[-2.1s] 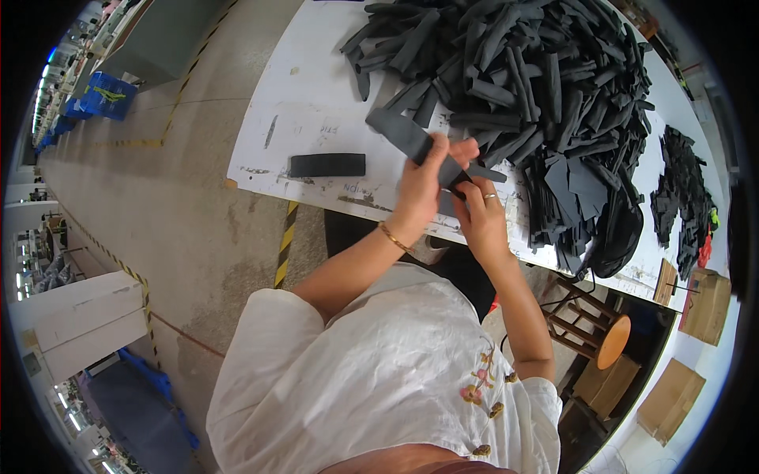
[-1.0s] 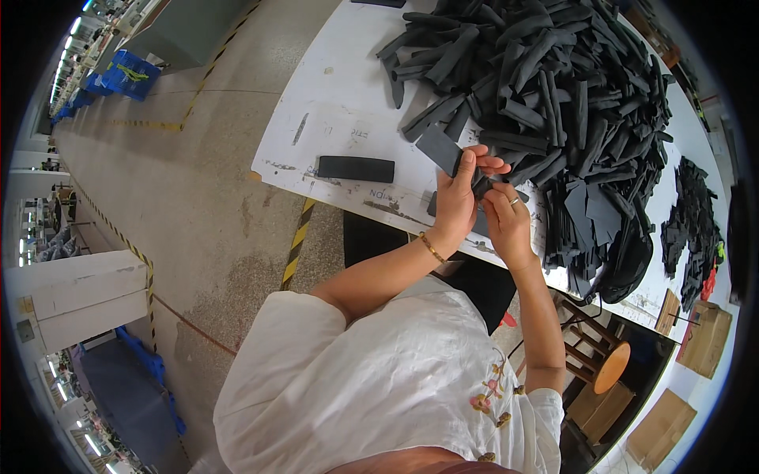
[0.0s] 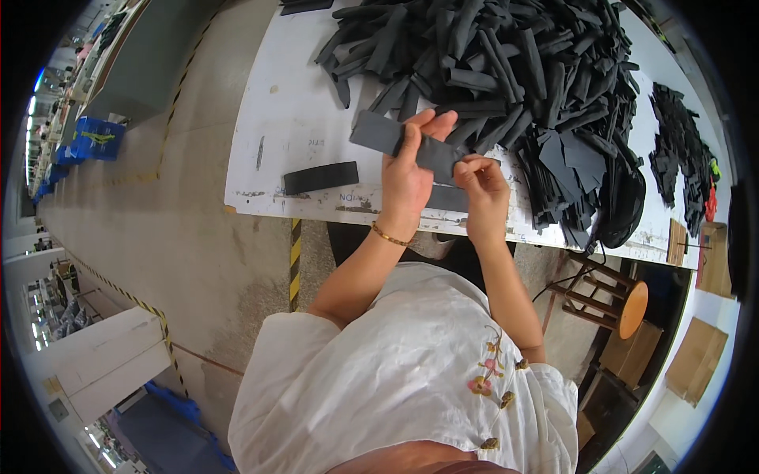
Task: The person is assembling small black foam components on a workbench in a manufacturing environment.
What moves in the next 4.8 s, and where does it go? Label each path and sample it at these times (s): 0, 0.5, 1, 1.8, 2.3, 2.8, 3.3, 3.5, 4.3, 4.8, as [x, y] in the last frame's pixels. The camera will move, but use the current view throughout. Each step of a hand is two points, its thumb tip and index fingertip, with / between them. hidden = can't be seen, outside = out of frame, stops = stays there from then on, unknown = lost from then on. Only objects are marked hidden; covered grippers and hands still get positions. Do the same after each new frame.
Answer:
dark gray fabric sleeve: [407, 142] [416, 159] [438, 137] [438, 137] [430, 144] [446, 170] [447, 173] [460, 177] stops
dark gray fabric sleeve: [477, 160] [477, 160] [477, 160] [477, 160] [477, 160] [477, 160] [477, 160] [483, 157] [466, 142] [445, 136]
flat black insert strip: hidden hidden hidden hidden hidden hidden hidden hidden [557, 154] [525, 166]
left hand: [409, 124]/[431, 114] [391, 132]/[410, 120] [425, 154]/[436, 161] [442, 174]/[448, 182] [423, 162]/[431, 166] [419, 158]/[415, 144] [419, 161]/[411, 145] [440, 155]/[438, 169] [446, 141]/[451, 145] [445, 147]/[446, 138]
right hand: [459, 164]/[459, 168] [457, 176]/[466, 171] [469, 176]/[466, 153] [463, 165]/[453, 160] [454, 171]/[446, 169] [480, 165]/[480, 158] [500, 164]/[502, 158] [509, 160]/[509, 155] [550, 175]/[552, 170] [521, 182]/[538, 177]

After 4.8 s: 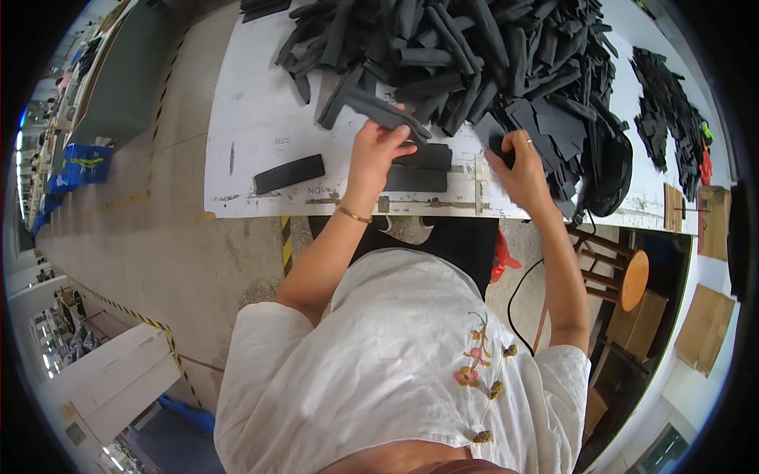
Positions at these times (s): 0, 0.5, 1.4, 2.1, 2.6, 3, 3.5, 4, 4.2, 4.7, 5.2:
dark gray fabric sleeve: [385, 114] [397, 123] [378, 128] [377, 125] [354, 120] [342, 120] [352, 125] [359, 125] [361, 125] [360, 125] [352, 126]
flat black insert strip: [495, 137] [438, 158] [442, 163] [434, 138] [415, 160] [414, 152] [412, 156] hidden hidden hidden hidden
left hand: [407, 128]/[408, 118] [391, 135]/[403, 111] [378, 119]/[382, 109] [404, 130]/[394, 105] [401, 122]/[417, 125] [382, 111]/[402, 119] [393, 124]/[413, 132] [360, 109]/[387, 105] [363, 110]/[391, 107] [362, 112]/[388, 108] [347, 110]/[373, 101]
right hand: [492, 154]/[509, 147] [430, 180]/[435, 141] [444, 178]/[443, 154] [445, 158]/[442, 128] [411, 170]/[414, 151] [426, 175]/[426, 165] [414, 169]/[413, 160] [418, 160]/[420, 156] [417, 162]/[417, 155] [414, 159]/[412, 151] [399, 154]/[404, 146]

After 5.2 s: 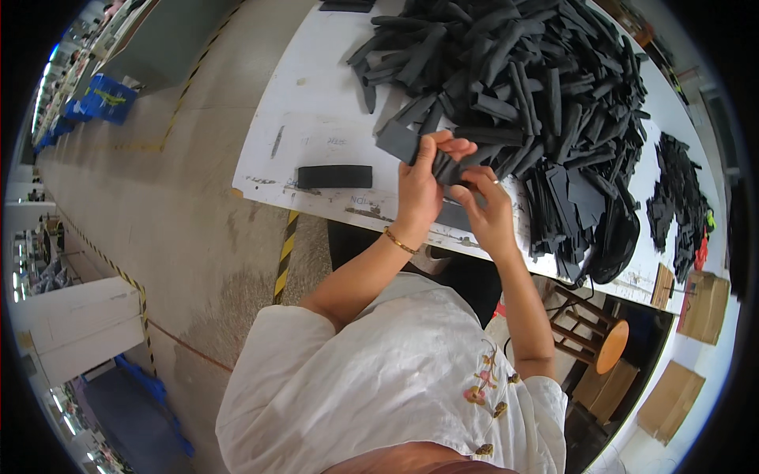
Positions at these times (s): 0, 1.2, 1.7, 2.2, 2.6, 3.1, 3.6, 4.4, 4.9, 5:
dark gray fabric sleeve: [417, 150] [446, 144] [457, 150] [450, 157] [438, 170] [459, 189] stops
dark gray fabric sleeve: [412, 111] [412, 111] [412, 111] [412, 111] [412, 111] [412, 111] [414, 129] [422, 148] stops
flat black insert strip: hidden hidden hidden hidden hidden hidden hidden [595, 186] [594, 189] [616, 185]
left hand: [424, 136]/[448, 135] [433, 155]/[439, 160] [455, 185]/[455, 193] [446, 178]/[446, 187] [417, 151]/[420, 150] [391, 124]/[390, 122] [403, 125]/[400, 119] [422, 138]/[424, 141] [423, 150]/[422, 141] [425, 146]/[422, 136]
right hand: [455, 191]/[462, 185] [452, 197]/[459, 183] [477, 176]/[468, 173] [469, 179]/[461, 178] [470, 193]/[466, 189] [490, 202]/[494, 190] [558, 206]/[563, 200] [589, 194]/[589, 192] [604, 179]/[603, 185] [627, 180]/[624, 179]

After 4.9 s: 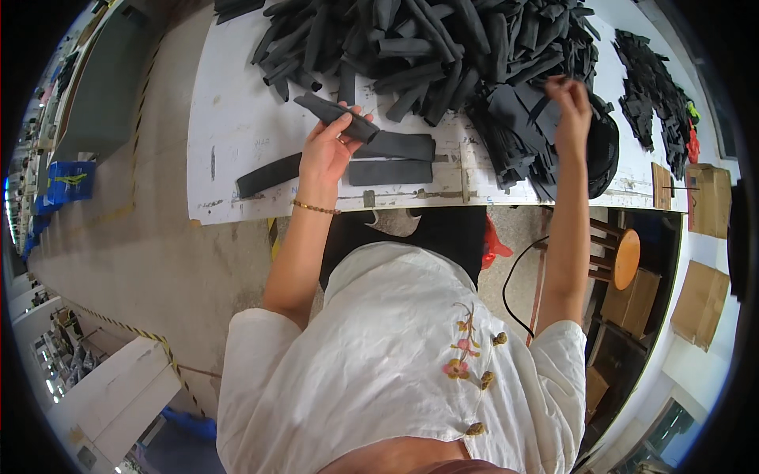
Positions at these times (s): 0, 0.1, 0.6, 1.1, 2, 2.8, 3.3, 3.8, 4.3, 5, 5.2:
dark gray fabric sleeve: [338, 117] [335, 113] [331, 112] [340, 110] [348, 117] [350, 114] [351, 107] [328, 110] [319, 116] [334, 121] [334, 120]
flat black insert strip: [549, 98] [575, 88] [599, 76] hidden hidden hidden hidden hidden hidden hidden hidden
flat black insert strip: hidden hidden hidden hidden [525, 120] [440, 144] [409, 131] [395, 143] [396, 144] hidden hidden
left hand: [345, 117]/[344, 108] [346, 112]/[342, 103] [341, 107]/[339, 105] [342, 108]/[345, 107] [350, 115]/[354, 115] [362, 109]/[360, 107] [367, 103]/[369, 103] [382, 107]/[383, 99] [362, 106]/[378, 104] [340, 100]/[360, 90] [341, 104]/[361, 93]
right hand: [557, 85]/[559, 91] [584, 79]/[581, 80] [627, 69]/[616, 57] [535, 82]/[542, 80] [519, 125]/[527, 111] [410, 144]/[406, 128] [418, 141]/[409, 123] [389, 148]/[394, 121] [410, 163]/[411, 146] [405, 144]/[406, 138] [403, 144]/[404, 138]

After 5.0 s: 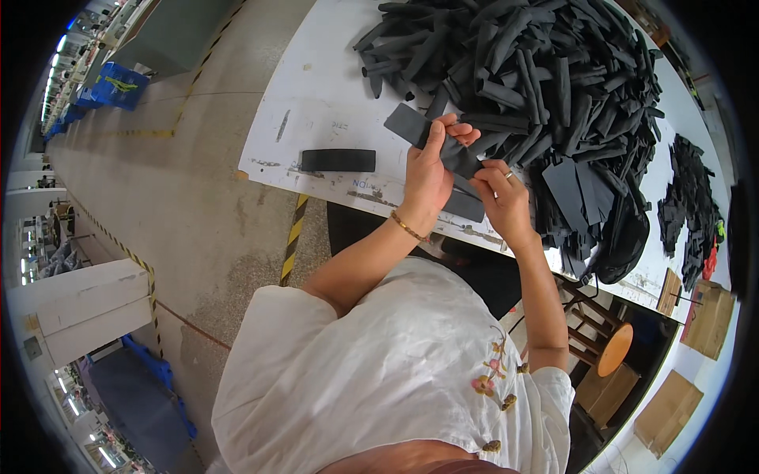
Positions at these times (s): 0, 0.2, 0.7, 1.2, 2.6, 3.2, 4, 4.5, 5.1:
dark gray fabric sleeve: [432, 140] [430, 139] [424, 131] [437, 155] [462, 180] [462, 180] [462, 180] hidden hidden
dark gray fabric sleeve: hidden hidden [389, 67] [389, 67] [388, 81] [430, 117] [450, 137] [420, 121] [415, 132]
flat black insert strip: hidden hidden hidden hidden [564, 179] [490, 188] [491, 172] [469, 178] [466, 178]
left hand: [437, 121]/[455, 119] [436, 125]/[454, 122] [419, 111]/[439, 104] [401, 127]/[410, 125] [389, 94]/[393, 92] [429, 113]/[437, 110] [445, 133]/[458, 125] [464, 136]/[479, 138] [454, 140]/[471, 140]
right hand: [474, 182]/[479, 177] [473, 180]/[477, 176] [480, 161]/[483, 161] [475, 173]/[480, 168] [552, 199]/[555, 195] [482, 205]/[495, 185] [495, 186]/[501, 173] [465, 192]/[483, 165] [468, 198]/[476, 186]

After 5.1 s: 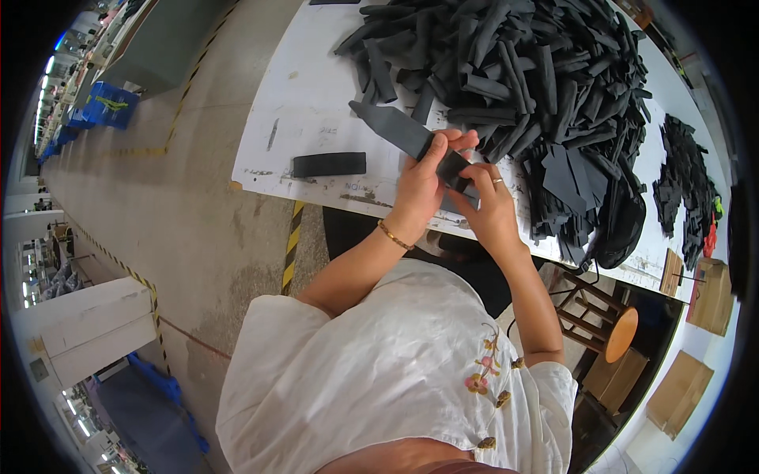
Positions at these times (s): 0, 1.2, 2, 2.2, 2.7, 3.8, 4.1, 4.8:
dark gray fabric sleeve: [401, 130] [411, 139] [407, 137] [408, 136] [407, 128] [447, 198] [441, 198] [441, 198]
dark gray fabric sleeve: [379, 71] [379, 71] [379, 71] [379, 71] [379, 71] [379, 71] [375, 71] [388, 100]
flat black insert strip: hidden hidden hidden hidden hidden [563, 175] [563, 175] [514, 169]
left hand: [439, 135]/[457, 134] [430, 131]/[451, 129] [427, 129]/[448, 128] [427, 127]/[448, 125] [420, 112]/[442, 105] [366, 119]/[368, 114] [370, 72]/[363, 76] [384, 95]/[397, 100]
right hand: [459, 192]/[466, 179] [462, 179]/[464, 175] [456, 177]/[459, 173] [456, 177]/[459, 170] [464, 143]/[453, 146] [477, 205]/[484, 200] [557, 188]/[563, 183] [510, 185]/[521, 173]

